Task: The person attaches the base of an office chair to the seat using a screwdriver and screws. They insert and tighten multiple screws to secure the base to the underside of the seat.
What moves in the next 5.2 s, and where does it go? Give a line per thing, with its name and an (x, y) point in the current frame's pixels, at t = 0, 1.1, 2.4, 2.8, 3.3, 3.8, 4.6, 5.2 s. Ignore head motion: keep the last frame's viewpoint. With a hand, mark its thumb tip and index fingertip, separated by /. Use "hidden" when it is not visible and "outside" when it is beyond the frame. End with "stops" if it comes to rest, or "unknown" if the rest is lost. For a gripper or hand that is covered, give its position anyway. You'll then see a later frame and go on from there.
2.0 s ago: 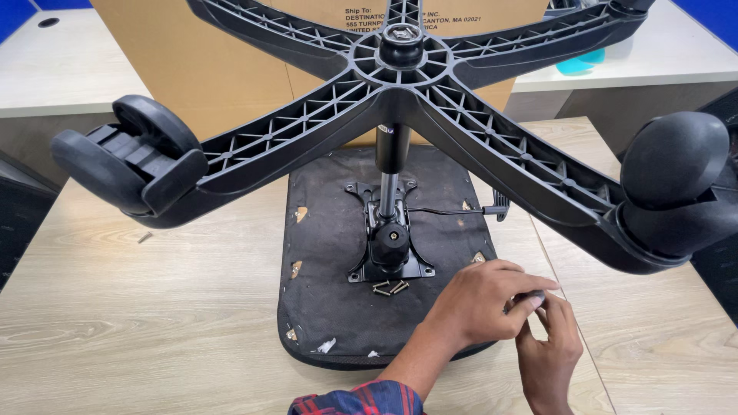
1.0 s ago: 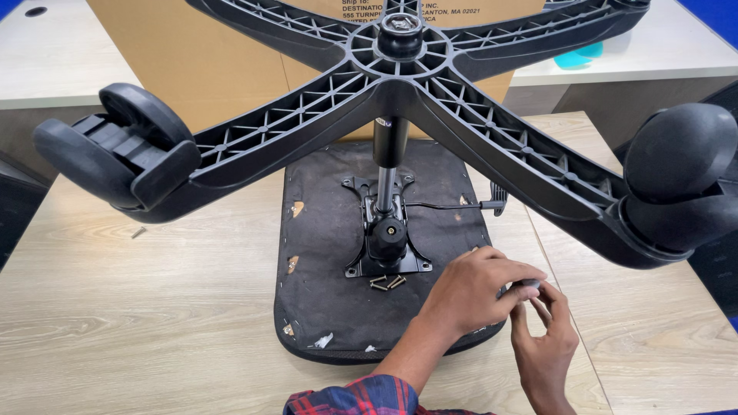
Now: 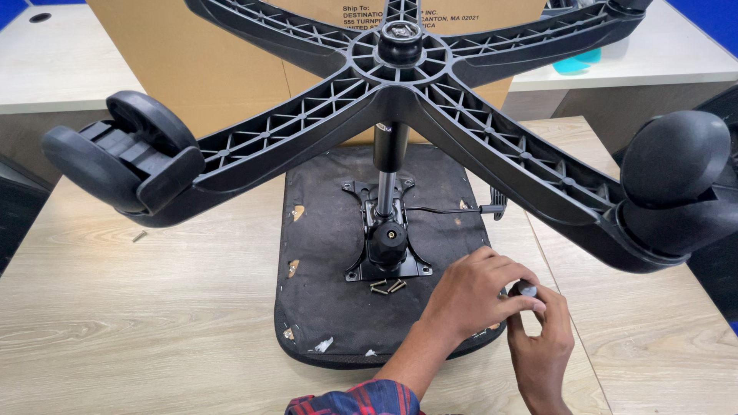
left hand: (542, 309)/(529, 287) (542, 305)/(534, 284) (542, 299)/(547, 274) (543, 310)/(532, 289) (546, 302)/(544, 285) stops

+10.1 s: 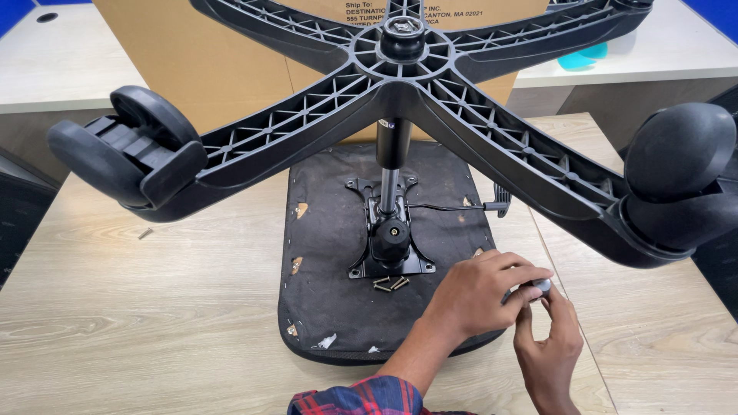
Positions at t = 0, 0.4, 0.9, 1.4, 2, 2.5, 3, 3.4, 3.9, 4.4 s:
left hand: (542, 294)/(549, 276) (542, 296)/(553, 276) (552, 305)/(537, 280) (548, 305)/(529, 284) (544, 299)/(529, 278) (543, 296)/(540, 274) (540, 296)/(542, 280) (535, 297)/(549, 279) (543, 297)/(553, 277) (547, 306)/(529, 281)

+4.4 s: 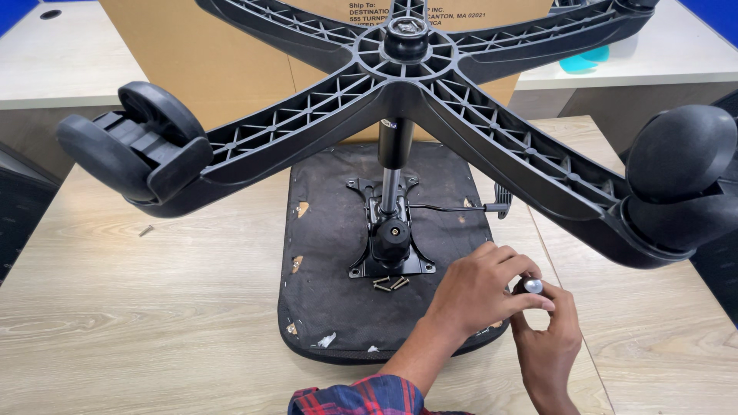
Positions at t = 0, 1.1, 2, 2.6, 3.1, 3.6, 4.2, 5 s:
left hand: (549, 306)/(531, 281) (544, 296)/(539, 276) (540, 292)/(546, 274) (537, 291)/(545, 274) (539, 291)/(544, 269) (543, 292)/(536, 270) (543, 287)/(546, 271) (544, 291)/(548, 274)

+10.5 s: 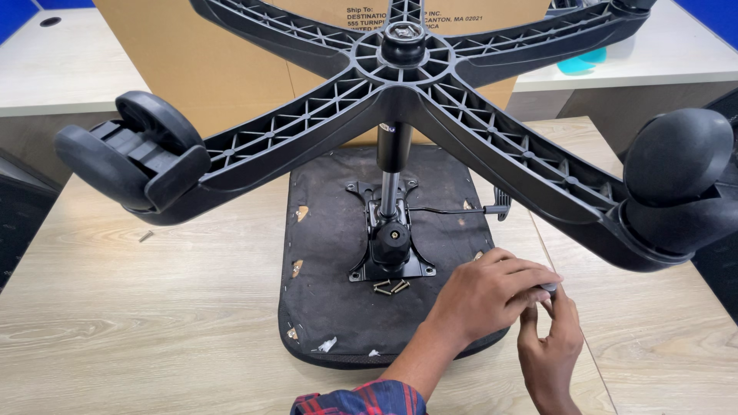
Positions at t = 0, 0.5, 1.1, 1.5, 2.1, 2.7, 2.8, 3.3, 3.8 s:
red and black screwdriver: (544, 287) (547, 293) (546, 287) (543, 286) (539, 282) (538, 281) (536, 279) (534, 284) (529, 286)
right hand: (525, 302)/(547, 277) (522, 301)/(545, 278) (526, 300)/(549, 279) (524, 302)/(542, 285) (522, 300)/(543, 281) (517, 298)/(541, 279) (519, 298)/(540, 280) (521, 306)/(541, 281) (499, 323)/(507, 313)

